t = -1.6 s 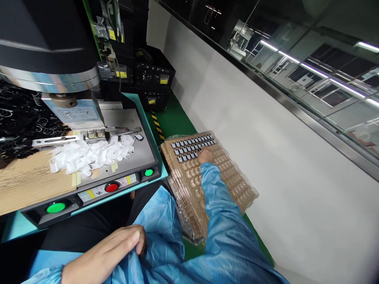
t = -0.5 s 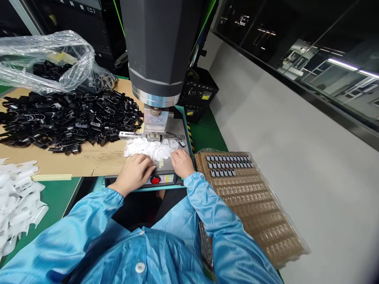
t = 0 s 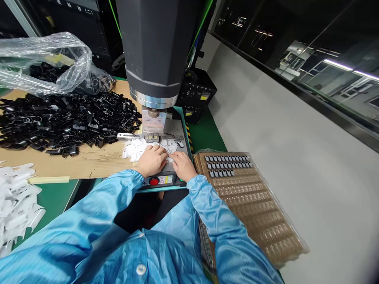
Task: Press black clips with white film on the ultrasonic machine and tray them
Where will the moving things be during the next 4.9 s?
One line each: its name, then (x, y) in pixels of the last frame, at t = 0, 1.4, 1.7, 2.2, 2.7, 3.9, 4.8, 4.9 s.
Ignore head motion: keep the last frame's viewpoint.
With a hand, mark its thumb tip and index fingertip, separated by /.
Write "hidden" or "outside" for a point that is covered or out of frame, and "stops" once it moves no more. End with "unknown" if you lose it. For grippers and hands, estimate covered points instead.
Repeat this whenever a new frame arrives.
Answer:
left hand: (167, 160)/(168, 156) (152, 139)/(150, 140) (155, 142)/(153, 137) (93, 144)/(85, 136) (93, 151)/(95, 148) (148, 134)/(149, 135) (118, 178)/(115, 156) (117, 179)/(116, 157)
right hand: (174, 162)/(167, 155) (165, 139)/(158, 136) (161, 144)/(153, 135) (141, 143)/(134, 137) (105, 145)/(102, 145) (159, 137)/(158, 135) (187, 177)/(186, 161) (189, 178)/(188, 163)

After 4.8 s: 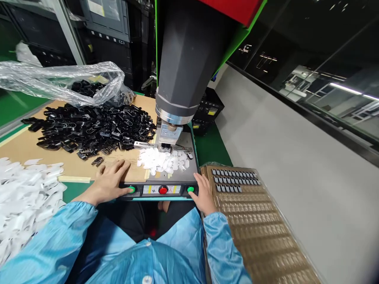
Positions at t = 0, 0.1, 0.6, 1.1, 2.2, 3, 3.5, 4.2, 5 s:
black plastic clip: (163, 146) (163, 146) hidden hidden (162, 145) (168, 179) (164, 178) (163, 182) hidden
black plastic clip: (169, 147) (169, 147) hidden hidden (171, 146) (174, 180) (176, 179) (177, 184) (247, 194)
left hand: (130, 184)/(130, 163) (129, 185)/(130, 164) (144, 175)/(137, 156) (161, 171)/(151, 151) (167, 146)/(167, 144) (168, 187)/(167, 177) (165, 183)/(164, 178) (161, 182)/(166, 175) (156, 212)/(153, 215)
right hand: (194, 190)/(195, 174) (196, 191)/(196, 176) (188, 177)/(192, 163) (174, 170)/(181, 157) (169, 146)/(172, 140) (171, 184)/(174, 175) (175, 181)/(177, 172) (175, 185)/(175, 176) (246, 193)/(248, 192)

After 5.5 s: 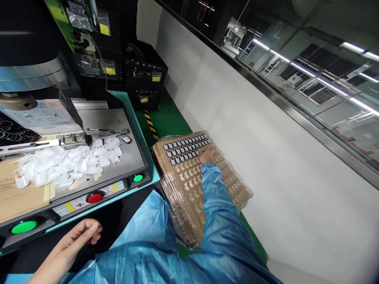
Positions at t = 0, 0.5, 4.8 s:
left hand: (97, 223)/(96, 231) (101, 223)/(99, 229) (184, 185)/(177, 177)
right hand: (202, 153)/(204, 150) (201, 152)/(202, 147) (245, 180)/(247, 178)

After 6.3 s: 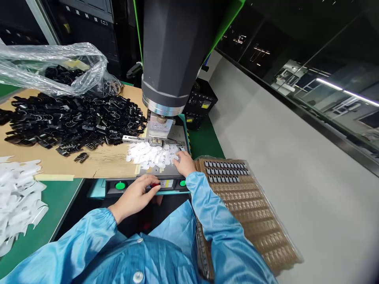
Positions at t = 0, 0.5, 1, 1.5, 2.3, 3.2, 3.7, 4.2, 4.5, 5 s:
black plastic clip: (82, 158) (82, 158) (82, 158) (82, 158) (82, 158) (86, 155) (106, 156) (111, 162) (110, 157) (152, 140)
black plastic clip: hidden hidden hidden hidden hidden (119, 139) (120, 139) (179, 170) (180, 170) (163, 141)
small white film piece: hidden hidden (160, 157) (154, 141) hidden hidden hidden hidden hidden hidden
small white film piece: hidden (178, 156) (166, 157) (164, 142) hidden hidden hidden hidden hidden hidden
left hand: (159, 187)/(160, 186) (163, 170)/(164, 167) (161, 156)/(163, 154) (149, 144)/(153, 143) (154, 149)/(158, 146) (89, 155)/(85, 149) (98, 159)/(107, 152) (118, 160)/(113, 159) (113, 161)/(110, 161) (153, 140)/(153, 139)
right hand: (173, 160)/(174, 156) (180, 156)/(178, 156) (163, 155)/(163, 156) (168, 146)/(164, 140) (160, 151)/(159, 138) (119, 144)/(118, 134) (120, 142)/(119, 138) (180, 171)/(176, 167) (182, 172)/(177, 169) (164, 143)/(162, 140)

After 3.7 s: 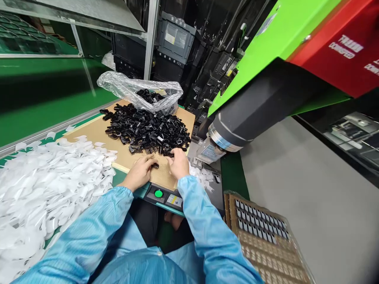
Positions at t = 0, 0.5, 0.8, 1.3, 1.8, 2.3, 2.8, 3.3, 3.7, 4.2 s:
black plastic clip: (155, 165) (157, 171) (158, 167) (193, 163) (194, 164) (195, 163) hidden hidden hidden (193, 161)
black plastic clip: (171, 155) (211, 203) (213, 204) (202, 167) (199, 167) (200, 165) hidden hidden hidden (201, 165)
left hand: (149, 166)/(157, 162) (162, 172)/(159, 169) (159, 171)/(156, 170) (194, 164)/(194, 163) (195, 168)/(195, 163) (159, 191)/(160, 170) (159, 192)/(160, 170) (160, 192)/(161, 170) (171, 183)/(169, 168) (196, 167)/(194, 161)
right hand: (170, 158)/(170, 154) (212, 204)/(209, 198) (215, 207)/(211, 201) (203, 169)/(202, 166) (200, 172)/(199, 164) (213, 216)/(222, 202) (199, 210)/(202, 195) (198, 199)/(199, 186) (212, 192)/(210, 187) (196, 167)/(202, 163)

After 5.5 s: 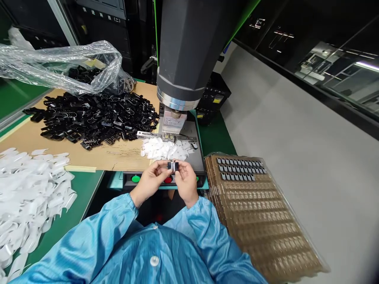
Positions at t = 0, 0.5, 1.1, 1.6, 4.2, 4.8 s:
left hand: (172, 171)/(170, 163) (172, 173)/(171, 165) (167, 169)/(170, 163) (167, 169)/(173, 163) (125, 167)/(120, 164) (185, 159)/(186, 155)
right hand: (173, 172)/(175, 162) (174, 172)/(176, 162) (184, 167)/(182, 160) (182, 169)/(178, 161) (235, 160)/(233, 156) (193, 159)/(189, 158)

